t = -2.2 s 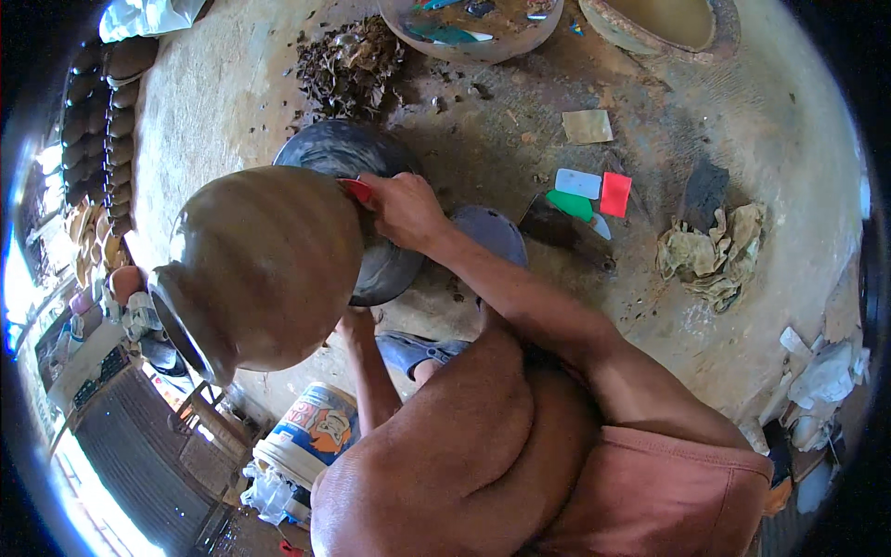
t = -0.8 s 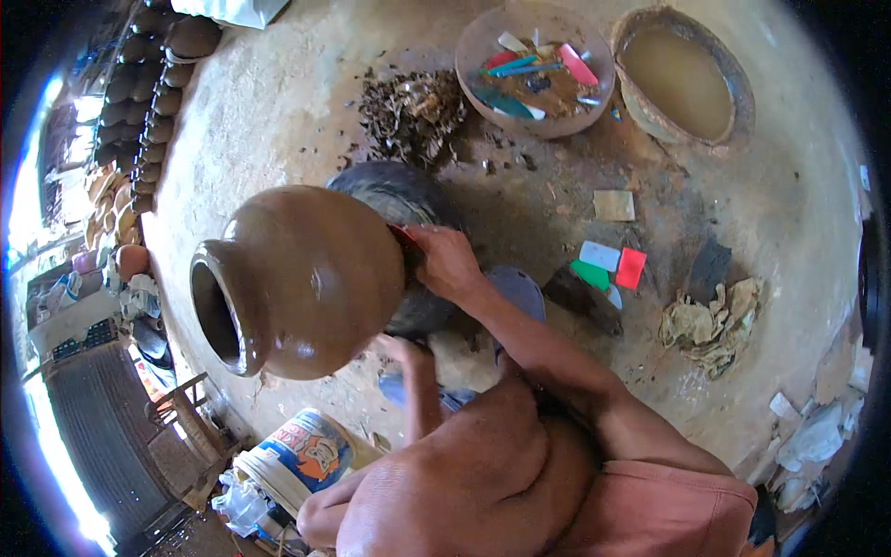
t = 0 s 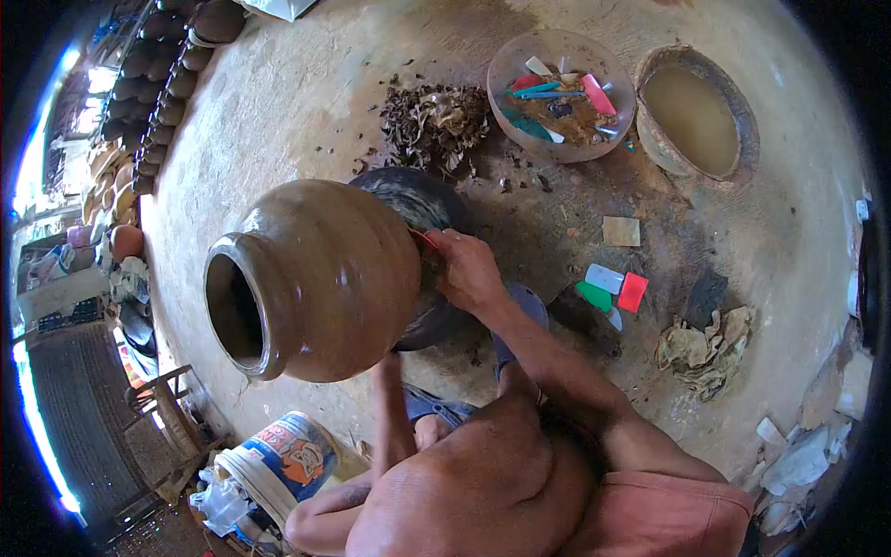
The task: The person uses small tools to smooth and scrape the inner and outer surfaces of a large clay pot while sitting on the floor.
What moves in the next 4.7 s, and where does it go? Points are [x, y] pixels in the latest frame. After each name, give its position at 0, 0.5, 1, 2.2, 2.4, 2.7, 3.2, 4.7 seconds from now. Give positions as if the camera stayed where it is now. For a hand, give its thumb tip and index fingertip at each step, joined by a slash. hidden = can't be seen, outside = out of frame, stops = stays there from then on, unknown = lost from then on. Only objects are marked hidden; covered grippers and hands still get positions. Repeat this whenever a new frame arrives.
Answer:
large brown clay pot: [316, 281] [310, 284] [330, 272] [324, 268] [327, 262] [314, 277] stops
red plastic scraper card: [425, 240] [416, 241] [432, 231] [420, 234] [428, 230] [414, 254] [421, 270] [400, 230]
left hand: [362, 329]/[384, 315] [386, 331]/[398, 320] [406, 330]/[426, 322] [382, 324]/[385, 312] [413, 328]/[444, 320] [394, 330]/[414, 314] [394, 328]/[413, 313] [375, 323]/[385, 309]
right hand: [444, 266]/[431, 248] [443, 262]/[434, 245] [448, 258]/[441, 235] [445, 264]/[433, 237] [446, 264]/[436, 238] [439, 274]/[431, 251] [445, 294]/[440, 270] [443, 247]/[421, 223]

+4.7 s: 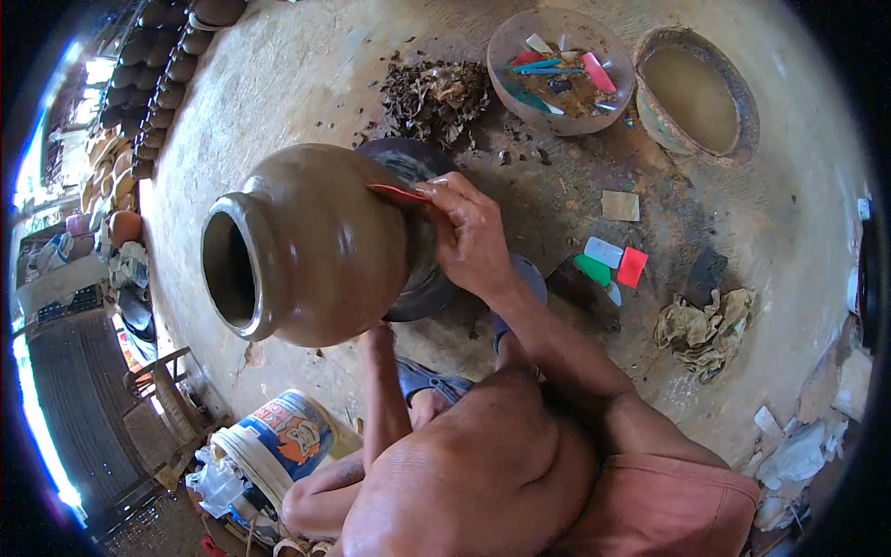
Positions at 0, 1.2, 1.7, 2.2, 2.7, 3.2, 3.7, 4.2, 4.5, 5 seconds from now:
large brown clay pot: [309, 246] [320, 234] [300, 246] [307, 247] [324, 235] [324, 233] [328, 234] [321, 237] [351, 216] [349, 213]
dark round pottery wheel: [408, 230] [423, 224] [406, 232] [410, 230] [423, 225] [430, 223] [432, 222] [426, 239] [456, 226] [453, 223]
red plastic scraper card: [397, 194] [413, 212] [373, 231] [379, 234] [399, 227] [398, 245] [400, 262] [360, 166] [402, 166] [404, 193]
left hand: [371, 296]/[382, 283] [377, 290]/[402, 283] [364, 298]/[378, 287] [377, 299]/[391, 285] [385, 303]/[412, 278] [392, 297]/[409, 282] [369, 289]/[388, 276] [335, 288]/[350, 274] [405, 293]/[433, 287] [414, 291]/[442, 289]
right hand: [440, 211]/[418, 187] [455, 231]/[432, 207] [439, 240]/[409, 218] [436, 245]/[407, 224] [434, 250]/[416, 224] [442, 263]/[418, 237] [443, 282]/[422, 255] [415, 174]/[378, 156] [447, 188]/[409, 160] [459, 207]/[419, 186]

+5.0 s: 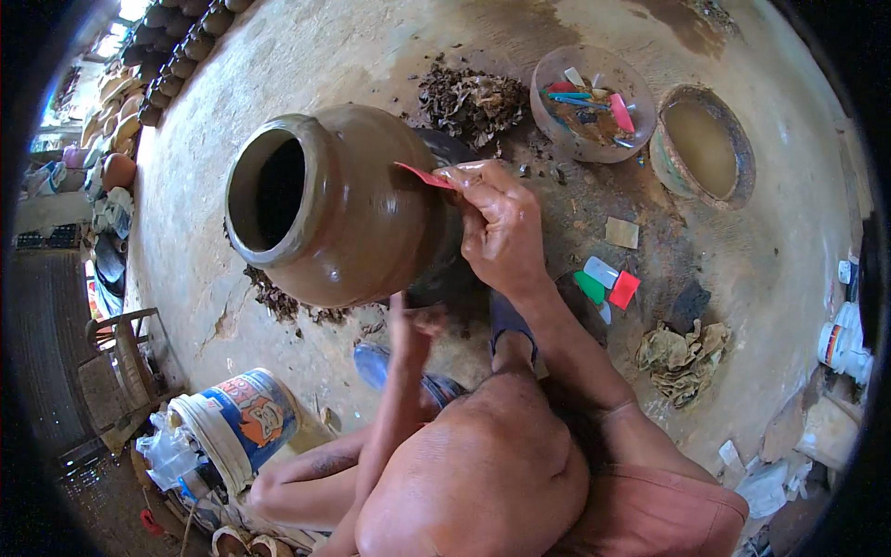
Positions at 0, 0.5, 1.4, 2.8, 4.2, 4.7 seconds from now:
dark round pottery wheel: [441, 228] [438, 234] [442, 228] [433, 233] [430, 234] [419, 237]
red plastic scraper card: [426, 177] [429, 189] [403, 197] [390, 223] [371, 241] [364, 250]
left hand: [395, 291]/[421, 293] [369, 281]/[390, 277] [396, 287]/[418, 289] [378, 279]/[400, 272] [376, 283]/[400, 271] [358, 279]/[389, 269]
right hand: [475, 199]/[443, 171] [469, 218]/[444, 185] [452, 226]/[399, 185] [439, 232]/[384, 206] [423, 249]/[365, 224] [418, 261]/[364, 233]

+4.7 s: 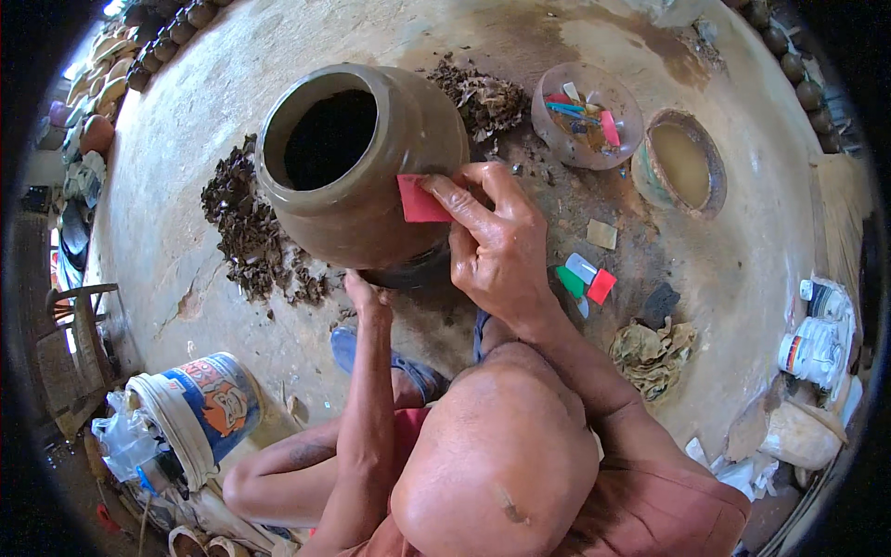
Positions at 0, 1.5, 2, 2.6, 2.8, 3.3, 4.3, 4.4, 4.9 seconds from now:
large brown clay pot: [362, 167] [336, 176] [327, 173] [355, 173] [358, 173] [370, 169] [373, 171] [362, 174] [370, 168]
dark round pottery wheel: [426, 220] [426, 225] [418, 218] [439, 221] [433, 225] [438, 225] [441, 235] [432, 236] [442, 234]
red plastic scraper card: [423, 198] [463, 167] [441, 168] [457, 180] [458, 183] [453, 186] [444, 166] [431, 164] [442, 163]
left hand: [360, 252]/[389, 248] [346, 255]/[359, 250] [342, 253]/[357, 249] [375, 261]/[385, 256] [399, 266]/[429, 270] [398, 267]/[429, 259] [389, 263]/[416, 260] [362, 257]/[385, 251] [381, 258]/[408, 255]
right hand: [469, 218]/[432, 179] [491, 187]/[477, 156] [478, 197]/[467, 163] [484, 204]/[465, 166] [489, 213]/[466, 169] [487, 214]/[462, 170] [488, 192]/[439, 149] [485, 190]/[435, 146] [481, 191]/[432, 149]

